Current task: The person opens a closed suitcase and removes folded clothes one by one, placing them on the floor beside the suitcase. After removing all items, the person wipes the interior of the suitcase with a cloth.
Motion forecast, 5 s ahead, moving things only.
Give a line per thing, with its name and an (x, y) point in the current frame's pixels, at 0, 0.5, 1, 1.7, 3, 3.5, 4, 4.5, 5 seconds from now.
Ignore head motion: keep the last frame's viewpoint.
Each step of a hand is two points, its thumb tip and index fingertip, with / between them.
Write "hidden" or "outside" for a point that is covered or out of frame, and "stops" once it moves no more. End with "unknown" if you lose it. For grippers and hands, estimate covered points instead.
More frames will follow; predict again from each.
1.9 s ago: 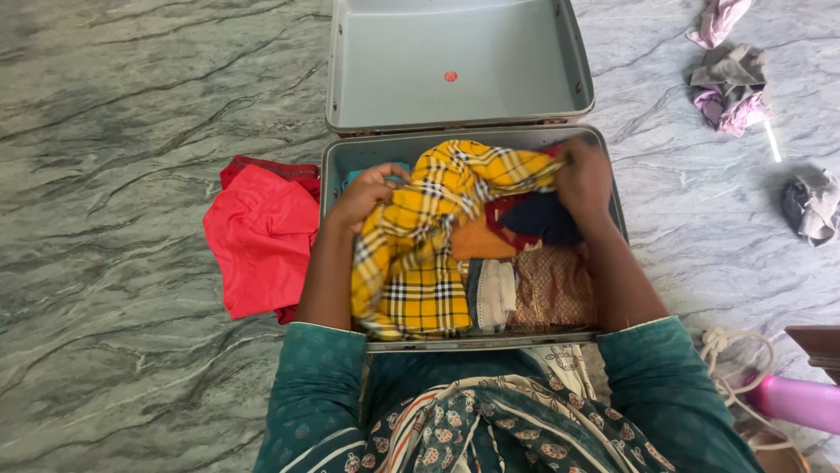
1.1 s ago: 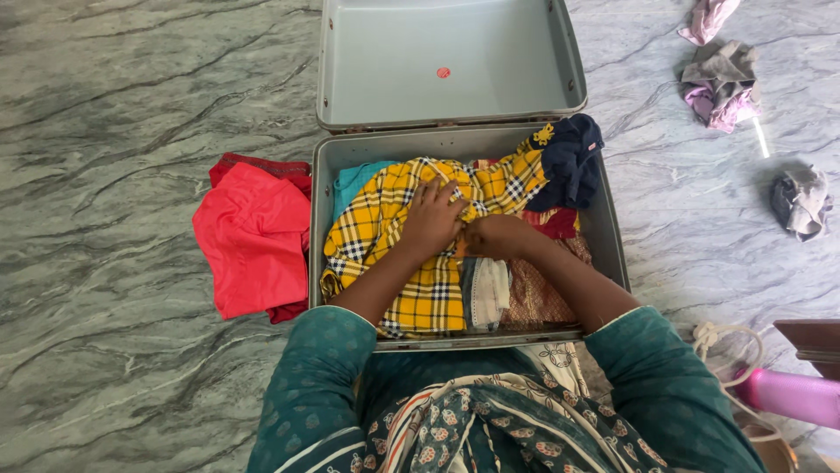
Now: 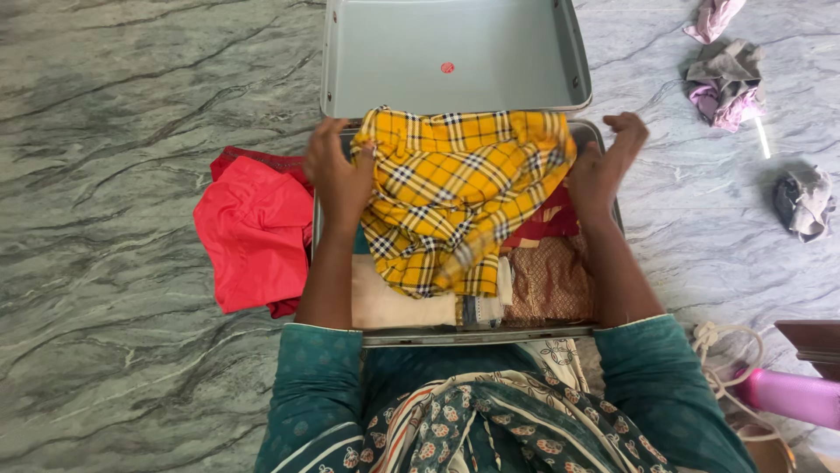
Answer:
yellow plaid and navy dress: (457, 191) (468, 200) (483, 167) (469, 189) (336, 131) (237, 184) stops
teal blouse: (360, 240) (360, 240) (360, 240) (360, 240) (360, 240) (360, 240) (375, 207) (404, 188) (454, 209)
left hand: (371, 148)/(346, 125) (427, 210)/(437, 178) (370, 163)/(376, 127) (451, 213)/(448, 190) (333, 164)/(299, 135) (367, 150)/(337, 117) (396, 208)/(380, 191) (416, 162)/(413, 160) (417, 185)/(432, 152)
right hand: (593, 147)/(605, 121) (499, 228)/(483, 185) (585, 153)/(578, 130) (494, 216)/(524, 147) (498, 182)/(496, 175) (484, 193)/(491, 172) (476, 217)/(481, 195) (482, 207)/(481, 179) (517, 185)/(515, 169)

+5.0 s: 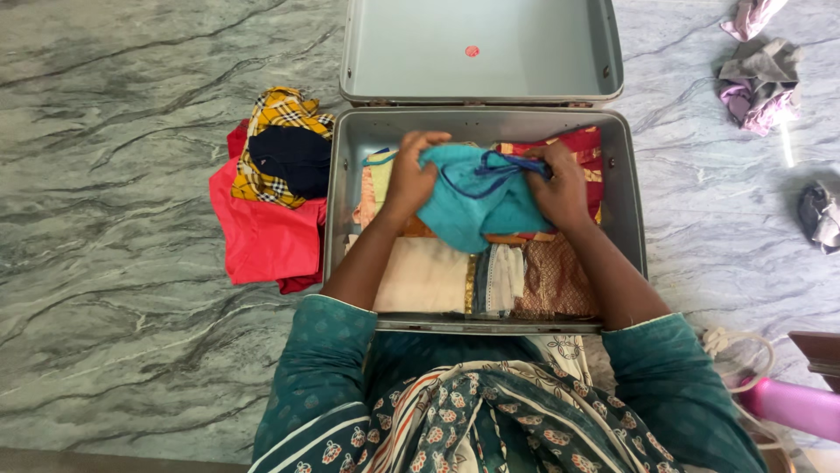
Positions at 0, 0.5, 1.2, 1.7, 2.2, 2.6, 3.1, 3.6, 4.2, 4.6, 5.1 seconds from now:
teal blouse: (475, 193) (452, 176) (456, 182) (485, 189) (309, 114) (252, 234) stops
red and gold blouse: (577, 158) (577, 158) (577, 158) (577, 158) (577, 158) (577, 158) (577, 158) (543, 177) (510, 195) (515, 203) (515, 193)
left hand: (432, 169)/(450, 137) (413, 180)/(400, 143) (445, 194)/(442, 183) (484, 227)/(471, 151) (337, 140)/(316, 77) (424, 190)/(416, 148) (456, 226)/(460, 191) (462, 217)/(463, 175) (477, 200)/(478, 172) (467, 221)/(492, 203) (470, 187)/(472, 172)
right hand: (532, 176)/(531, 159) (550, 157)/(551, 139) (495, 211)/(502, 178) (501, 200)/(493, 181) (518, 176)/(523, 151) (513, 191)/(518, 172) (515, 213)/(523, 182) (506, 192)/(505, 187) (510, 217)/(511, 203) (514, 202)/(507, 155) (531, 195)/(528, 183)

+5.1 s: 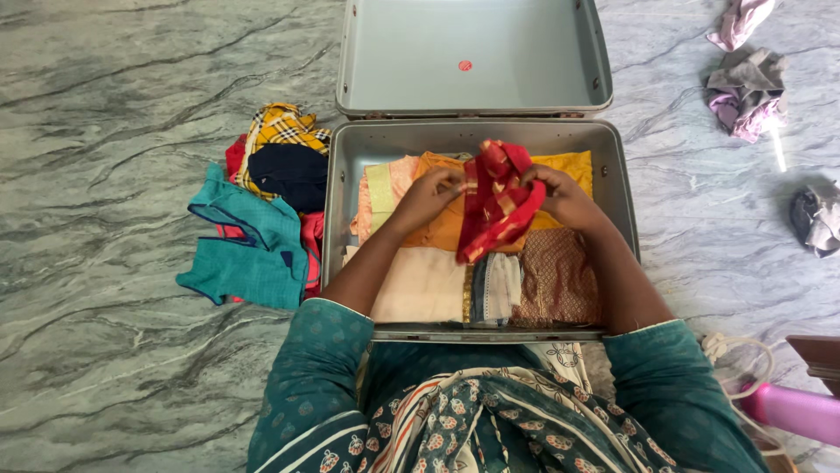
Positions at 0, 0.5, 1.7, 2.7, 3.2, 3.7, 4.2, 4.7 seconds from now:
red and gold blouse: (499, 200) (540, 200) (468, 183) (461, 199) (464, 203) (473, 201) (486, 183) (496, 210)
left hand: (463, 195)/(464, 179) (484, 216)/(479, 187) (404, 167)/(399, 136) (485, 233)/(487, 218) (448, 221)/(468, 190) (426, 210)/(425, 182) (427, 175)/(421, 158) (485, 232)/(481, 195)
right hand: (523, 201)/(520, 189) (561, 168)/(549, 154) (541, 181)/(547, 167) (519, 194)/(524, 168) (516, 194)/(515, 174) (540, 174)/(553, 167) (578, 149)/(570, 148) (517, 192)/(499, 178)

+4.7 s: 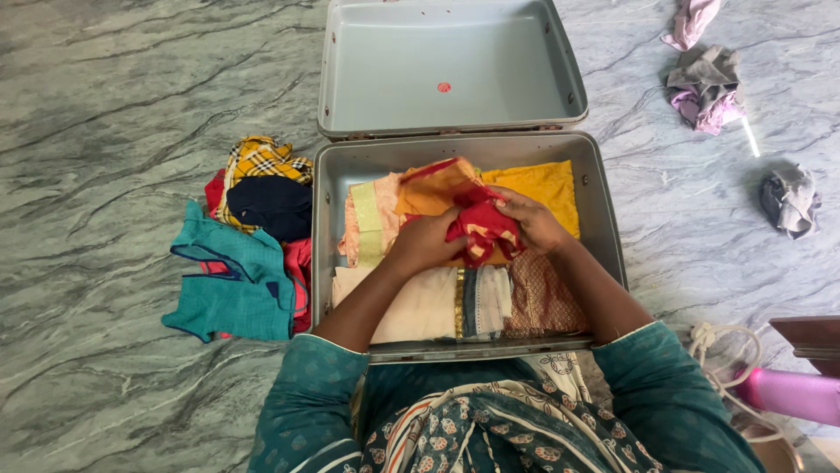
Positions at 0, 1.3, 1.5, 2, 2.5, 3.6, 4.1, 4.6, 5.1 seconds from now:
red and gold blouse: (478, 221) (225, 231) stops
orange blouse: (427, 197) (446, 217) (447, 215) (454, 197) (473, 202) (469, 228) (456, 225) (431, 210) (432, 196)
left hand: (470, 243)/(463, 207) (425, 224)/(417, 201) (434, 244)/(426, 215) (476, 257)/(456, 190) (465, 232)/(465, 202) (452, 217)/(459, 230) (430, 200)/(440, 204) (271, 171)/(281, 159) (448, 212)/(454, 204)
right hand: (499, 201)/(481, 189) (488, 220)/(492, 204) (486, 250)/(490, 214) (488, 206)/(489, 198) (464, 262)/(467, 193) (503, 206)/(510, 169) (486, 224)/(488, 218) (607, 159)/(603, 147) (485, 228)/(478, 194)

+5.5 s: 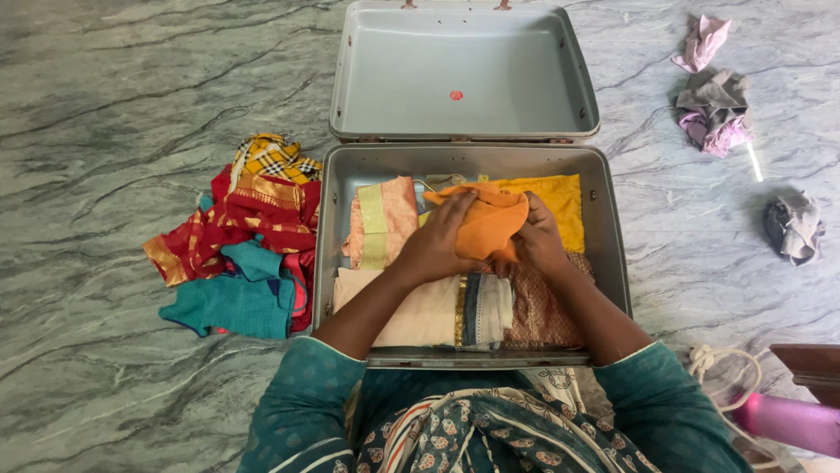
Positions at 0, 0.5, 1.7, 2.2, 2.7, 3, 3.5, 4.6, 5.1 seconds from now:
orange blouse: (486, 221) (387, 167) (218, 229) stops
peach blouse with green trim: (382, 221) (382, 221) (382, 221) (394, 231) (405, 204) (429, 232) (429, 226) (456, 221) (452, 217)
left hand: (487, 268)/(471, 192) (390, 187)/(386, 149) (399, 215)/(361, 180) (392, 211)/(378, 188) (451, 202)/(440, 169) (488, 272)/(476, 212) (493, 262)/(474, 190) (429, 245)/(426, 235) (418, 208)/(404, 169)
right hand: (510, 218)/(507, 204) (512, 205)/(510, 194) (488, 251)/(488, 232) (489, 252)/(488, 233) (496, 217)/(485, 205) (481, 253)/(478, 216) (484, 245)/(470, 221) (511, 242)/(515, 239) (524, 211)/(533, 176)

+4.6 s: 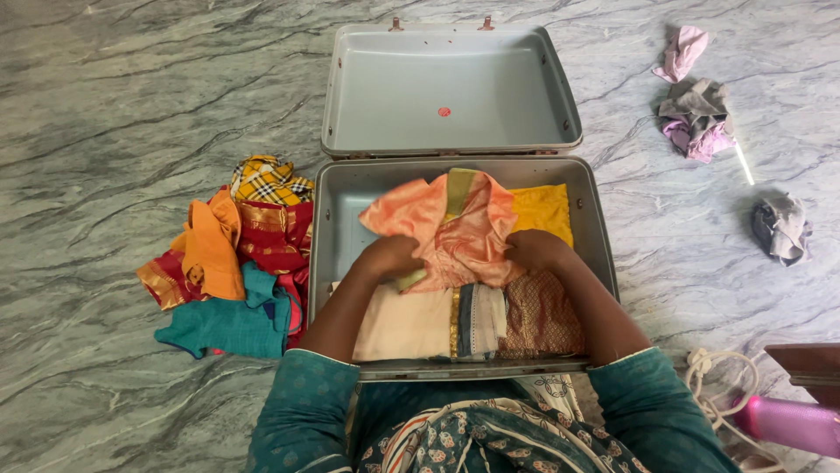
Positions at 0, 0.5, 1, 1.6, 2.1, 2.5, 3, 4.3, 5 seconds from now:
peach blouse with green trim: (446, 230) (443, 228) (439, 229) (473, 239) (462, 253) (475, 242) (235, 181) (197, 295) (197, 295)
left hand: (423, 256)/(418, 245) (410, 219)/(395, 181) (421, 261)/(422, 238) (442, 238)/(447, 211) (477, 272)/(479, 220) (466, 261)/(458, 205) (298, 180)/(267, 146) (423, 253)/(420, 238) (457, 240)/(449, 198)
right hand: (502, 250)/(507, 247) (514, 219)/(521, 185) (496, 243)/(504, 229) (507, 225)/(498, 221) (472, 252)/(468, 247) (471, 235)/(467, 220) (485, 228)/(485, 212) (466, 264)/(464, 227) (483, 245)/(479, 208)

